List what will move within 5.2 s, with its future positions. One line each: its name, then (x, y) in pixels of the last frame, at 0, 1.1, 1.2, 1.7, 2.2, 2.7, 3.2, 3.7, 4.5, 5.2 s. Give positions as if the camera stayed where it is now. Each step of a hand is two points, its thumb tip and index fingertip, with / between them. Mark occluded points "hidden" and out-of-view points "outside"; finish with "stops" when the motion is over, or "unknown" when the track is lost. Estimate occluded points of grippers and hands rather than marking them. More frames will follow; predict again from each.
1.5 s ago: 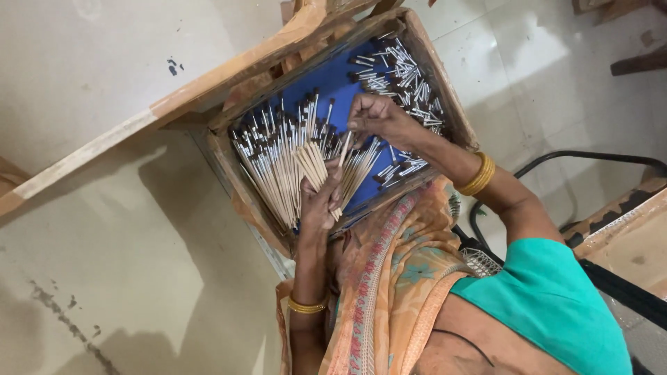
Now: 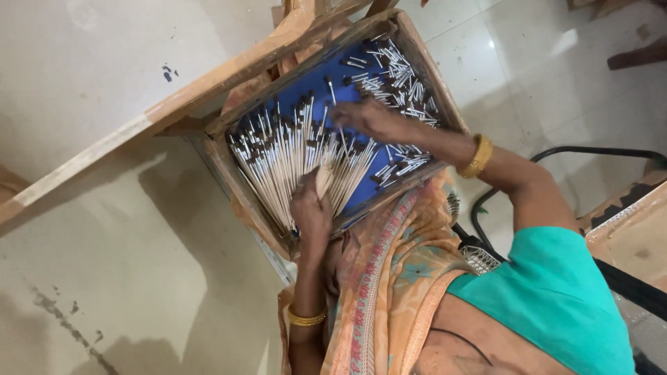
small bunch of wooden brush handles: (323, 181) (311, 175) (311, 176) (312, 180) (304, 192) (308, 179) (325, 186) (304, 180) (311, 187) (312, 183)
left hand: (320, 188)/(316, 169) (327, 170)/(334, 157) (330, 171)/(336, 159) (334, 176)/(340, 162) (315, 191)/(321, 185) (325, 179)/(330, 167) (324, 191)/(317, 179) (321, 177)/(323, 167) (319, 195)/(320, 186) (333, 181)/(336, 171)
right hand: (340, 126)/(336, 129) (345, 111)/(343, 112) (347, 113)/(346, 114) (354, 123)/(354, 125) (364, 75)/(363, 70) (345, 120)/(342, 123) (359, 112)/(345, 112) (345, 91)/(345, 93) (357, 80)/(359, 80) (343, 143)/(344, 144)

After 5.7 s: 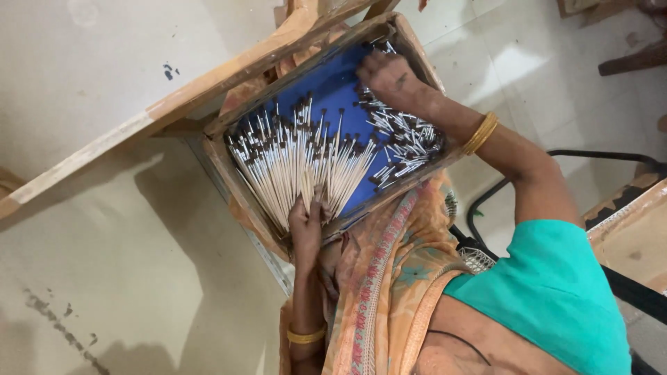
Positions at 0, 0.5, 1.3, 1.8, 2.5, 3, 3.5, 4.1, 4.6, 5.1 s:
small bunch of wooden brush handles: (307, 194) (313, 183) (308, 194) (309, 177) (316, 177) (322, 185) (324, 180) (325, 186) (304, 184) (324, 177)
left hand: (318, 197)/(320, 187) (331, 186)/(337, 173) (314, 199)/(314, 192) (325, 179)/(314, 192) (339, 176)/(343, 169) (323, 196)/(326, 183) (338, 182)/(339, 167) (324, 188)/(317, 169) (319, 183)/(318, 168) (340, 177)/(341, 166)
right hand: (374, 78)/(365, 72) (350, 130)/(351, 131) (368, 94)/(363, 82) (355, 93)/(355, 91) (354, 125)/(354, 127) (365, 84)/(361, 73) (352, 127)/(351, 128) (365, 121)/(359, 120) (356, 99)/(351, 94) (348, 136)/(351, 135)

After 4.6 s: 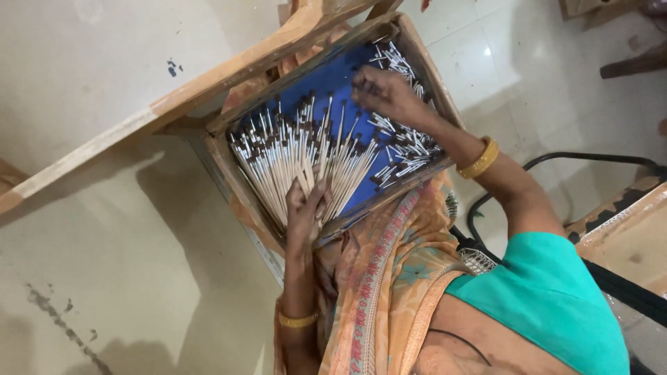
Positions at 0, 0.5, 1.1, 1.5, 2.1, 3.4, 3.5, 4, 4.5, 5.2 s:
small bunch of wooden brush handles: (306, 181) (327, 175) (312, 182) (322, 177) (311, 185) (319, 188) (319, 185) (334, 172) (329, 180) (315, 192)
left hand: (322, 181)/(321, 165) (343, 175)/(344, 163) (326, 184)/(324, 176) (341, 178)/(344, 165) (319, 191)/(323, 183) (324, 198)/(327, 189) (323, 193)/(326, 185) (338, 179)/(346, 165) (342, 179)/(345, 165) (315, 199)/(319, 190)
right hand: (360, 96)/(354, 91) (352, 133)/(354, 133) (362, 86)/(363, 72) (354, 121)/(354, 123) (365, 77)/(356, 60) (382, 98)/(373, 90) (390, 84)/(376, 75) (361, 126)/(360, 126) (356, 136)/(354, 134) (380, 84)/(367, 72)

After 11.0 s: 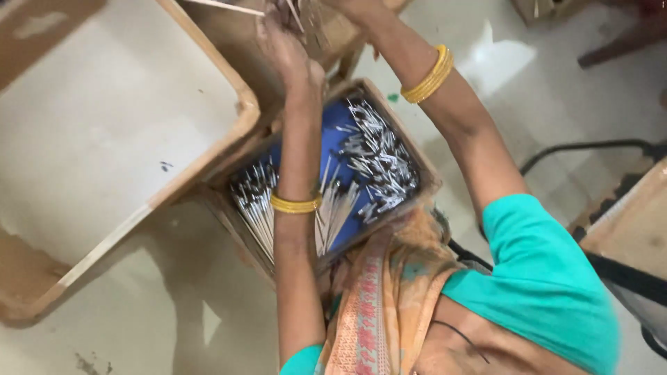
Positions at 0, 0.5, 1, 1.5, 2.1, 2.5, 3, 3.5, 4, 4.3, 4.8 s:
large bundle of wooden brush handles: hidden hidden hidden (313, 152) (324, 249) (319, 243) (310, 243) (316, 245) (312, 243) (302, 246) (302, 249)
thin bunch of wooden brush handles: hidden hidden hidden hidden hidden hidden hidden (332, 227) (341, 253) (348, 260) (348, 257)
left hand: (271, 12)/(277, 1) (310, 42)/(307, 44) (311, 74)/(287, 38) (335, 206)/(300, 163) (336, 248)/(334, 235) (335, 250)/(332, 237) (327, 248)/(324, 236) (332, 250)/(324, 233) (326, 247)/(312, 233) (318, 248)/(314, 237) (317, 251)/(314, 242)

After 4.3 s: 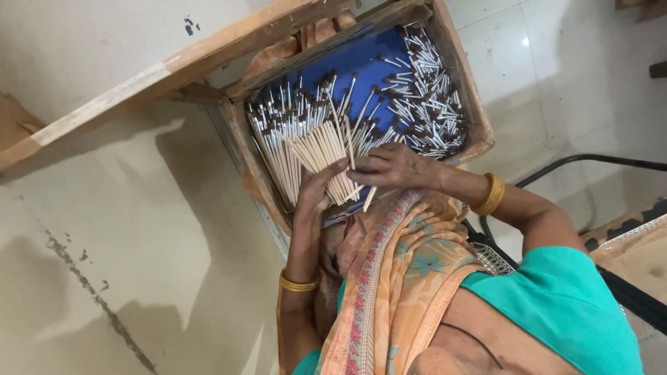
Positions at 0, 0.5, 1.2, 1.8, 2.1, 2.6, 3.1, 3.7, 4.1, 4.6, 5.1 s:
large bundle of wooden brush handles: (325, 159) (323, 164) (325, 167) (329, 169) (324, 169) (324, 168) (327, 169) (328, 171) (333, 171) stops
thin bunch of wooden brush handles: (376, 179) (376, 176) (366, 182) (370, 137) (366, 195) (365, 149) (366, 187) (381, 190) (368, 148) (374, 143) (381, 140)
left hand: (343, 164)/(339, 152) (340, 168)/(337, 159) (345, 171)/(343, 163) (350, 172)/(340, 154) (342, 174)/(337, 160) (345, 171)/(335, 156) (344, 172)/(335, 155) (347, 174)/(339, 158) (357, 175)/(334, 157) (354, 175)/(342, 157) (352, 173)/(348, 158)
right hand: (372, 181)/(348, 174) (363, 176)/(348, 175) (363, 177)/(344, 170) (360, 143)/(359, 153) (366, 183)/(345, 179) (353, 160)/(358, 155) (365, 179)/(347, 168) (364, 173)/(360, 168) (350, 162)/(351, 160) (363, 149)/(360, 156) (365, 152)/(369, 159)

